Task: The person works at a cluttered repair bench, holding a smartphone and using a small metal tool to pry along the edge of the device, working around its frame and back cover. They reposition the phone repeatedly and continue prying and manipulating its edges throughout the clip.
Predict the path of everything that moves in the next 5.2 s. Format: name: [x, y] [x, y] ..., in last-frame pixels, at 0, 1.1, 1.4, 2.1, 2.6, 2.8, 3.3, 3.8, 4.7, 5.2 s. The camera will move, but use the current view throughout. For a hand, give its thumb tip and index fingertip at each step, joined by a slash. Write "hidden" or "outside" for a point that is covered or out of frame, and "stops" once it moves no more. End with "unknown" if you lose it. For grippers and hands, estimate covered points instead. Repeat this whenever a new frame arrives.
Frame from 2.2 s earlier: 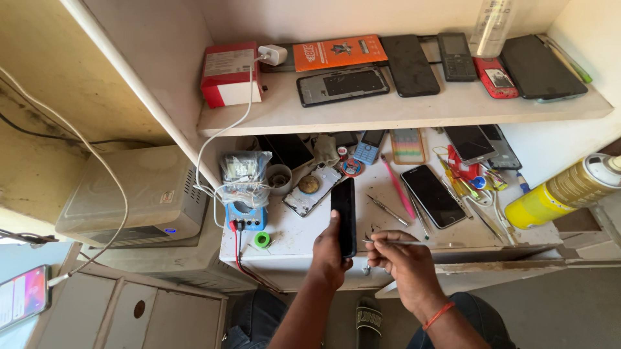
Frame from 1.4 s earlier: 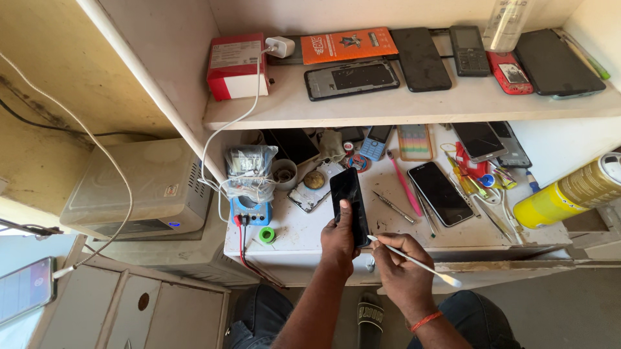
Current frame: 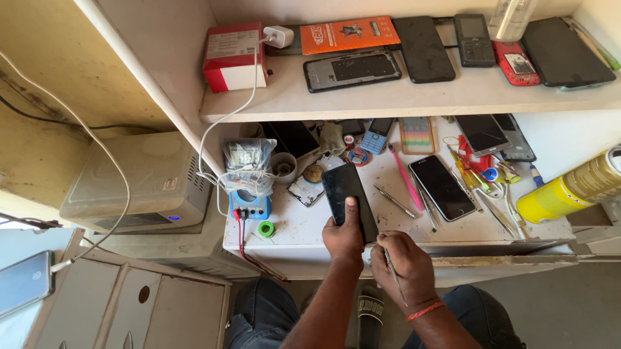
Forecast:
long metal spudger: [393, 271] [387, 254] [389, 250] [388, 261] [415, 254] [413, 258] [408, 254] [405, 252] [409, 239] [397, 252]
right hand: [379, 245]/[382, 238] [378, 236]/[382, 233] [380, 235]/[384, 233] [379, 241]/[382, 236] [383, 234]/[384, 227] [379, 234]/[381, 228] [376, 231]/[379, 225] [375, 227]/[378, 222] [390, 219]/[383, 212] [369, 233]/[375, 231]

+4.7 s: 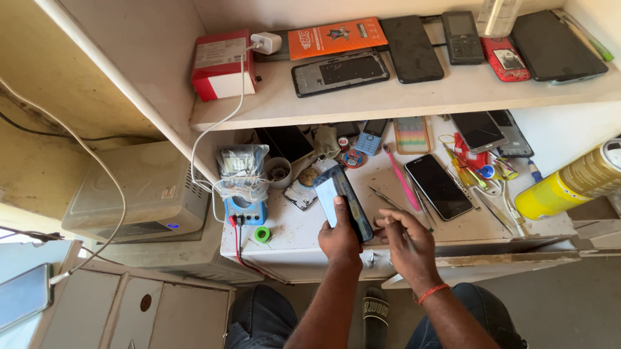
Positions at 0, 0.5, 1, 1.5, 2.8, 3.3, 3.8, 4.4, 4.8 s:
black smartphone: [343, 205] [351, 207] [343, 205] [352, 214] [366, 233] stops
long metal spudger: [408, 239] [396, 254] [402, 225] [398, 180] [380, 184] stops
thin flat metal pry blade: hidden hidden hidden [423, 231] [389, 215] stops
left hand: [338, 198]/[349, 218] [352, 199]/[355, 219] [351, 204]/[345, 199] [361, 215]/[353, 201] [363, 246]/[380, 220] stops
right hand: [388, 220]/[382, 213] [368, 235]/[374, 232] [397, 219]/[393, 196] [406, 192]/[425, 191] [380, 230]/[398, 207] [383, 232]/[402, 212] [382, 231]/[404, 213] [388, 229]/[403, 213] [397, 221]/[403, 213]

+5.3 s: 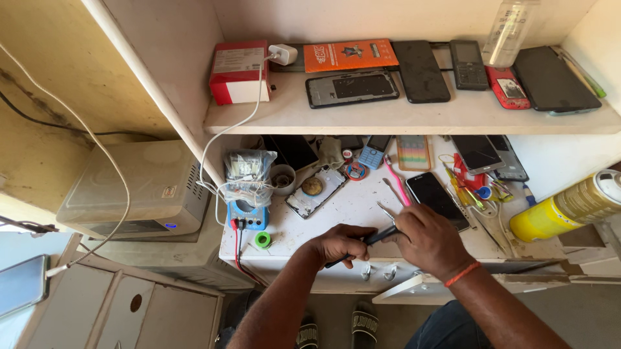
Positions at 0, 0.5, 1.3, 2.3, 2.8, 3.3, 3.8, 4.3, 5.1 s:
black smartphone: [363, 245] [364, 245] [363, 240] [359, 234] [358, 229] [360, 231] [360, 230] [357, 225] [352, 215]
thin flat metal pry blade: [387, 229] [381, 227] [373, 223] hidden hidden hidden hidden hidden hidden
left hand: [364, 254]/[377, 234] [374, 221]/[376, 241] [366, 219]/[364, 244] [359, 230]/[359, 242] [357, 212]/[359, 236] [361, 212]/[359, 238] [360, 213]/[355, 242] [357, 220]/[358, 222] [355, 207]/[355, 223]
right hand: [393, 234]/[400, 227] [394, 231]/[393, 226] [381, 234]/[381, 229] [358, 241]/[356, 238] [344, 250]/[345, 247] [350, 249]/[346, 249] [347, 252]/[344, 251] [338, 256]/[336, 253] [335, 253]/[336, 251]

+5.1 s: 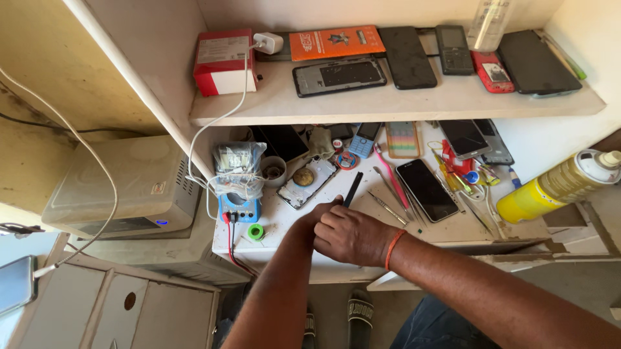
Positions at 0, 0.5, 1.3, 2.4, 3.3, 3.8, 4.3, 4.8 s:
black smartphone: [344, 205] [342, 193] [336, 206] [355, 208] [362, 220] [360, 225] [361, 219] [353, 219]
left hand: [347, 197]/[348, 213] [337, 187]/[355, 202] [326, 198]/[331, 214] [359, 229]/[358, 195] [361, 244]/[370, 200] [360, 251]/[373, 208] [362, 227]/[331, 214] [372, 212]/[346, 217]
right hand: [329, 242]/[330, 240] [334, 238]/[338, 236] outside/[387, 335] [394, 205]/[387, 191] [388, 240]/[380, 201] [390, 240]/[385, 214] [394, 236]/[392, 215] [385, 242]/[381, 221]

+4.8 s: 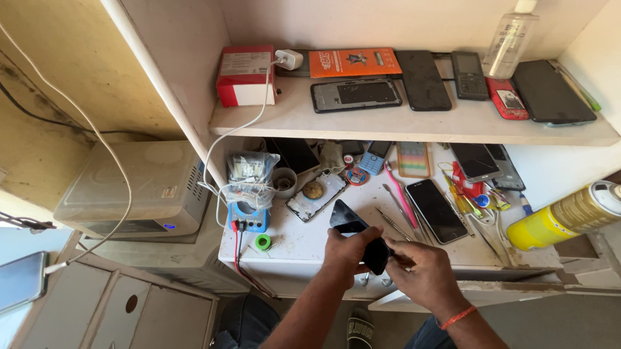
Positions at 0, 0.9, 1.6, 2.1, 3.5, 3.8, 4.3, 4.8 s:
black smartphone: [359, 236] [358, 247] [368, 236] [367, 241] [346, 245] stops
long metal spudger: [401, 210] [401, 210] [401, 210] [401, 210] [401, 210] [397, 199] [406, 184] [404, 191]
left hand: [379, 229]/[352, 232] [370, 246]/[367, 226] [368, 245]/[380, 218] [369, 249]/[378, 225] [342, 258]/[352, 223] [352, 253]/[346, 216] [350, 258]/[340, 218] [351, 257]/[341, 216]
right hand: [391, 261]/[387, 239] [392, 250]/[386, 233] [376, 244]/[398, 221] [374, 252]/[395, 227] [399, 222]/[400, 214] [404, 219]/[407, 218] [407, 225]/[406, 215] [397, 229]/[400, 222]

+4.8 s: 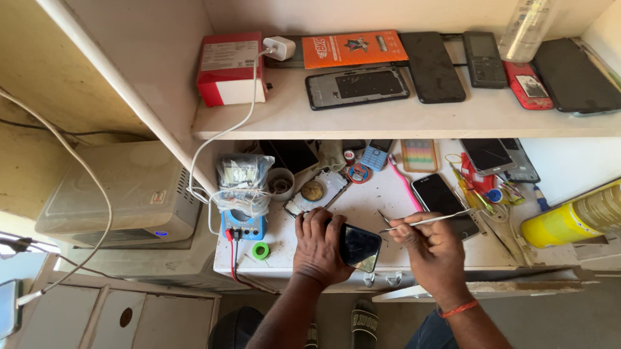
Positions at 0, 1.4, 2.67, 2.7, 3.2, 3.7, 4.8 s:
long metal spudger: [427, 221] [381, 270] [417, 227] [416, 227] [407, 230] [405, 253] [431, 222]
right hand: [403, 228]/[406, 220] [393, 255]/[377, 243] [384, 233]/[377, 227] [383, 234]/[376, 227] [381, 236]/[373, 229] [396, 254]/[379, 241] [404, 230]/[395, 229]

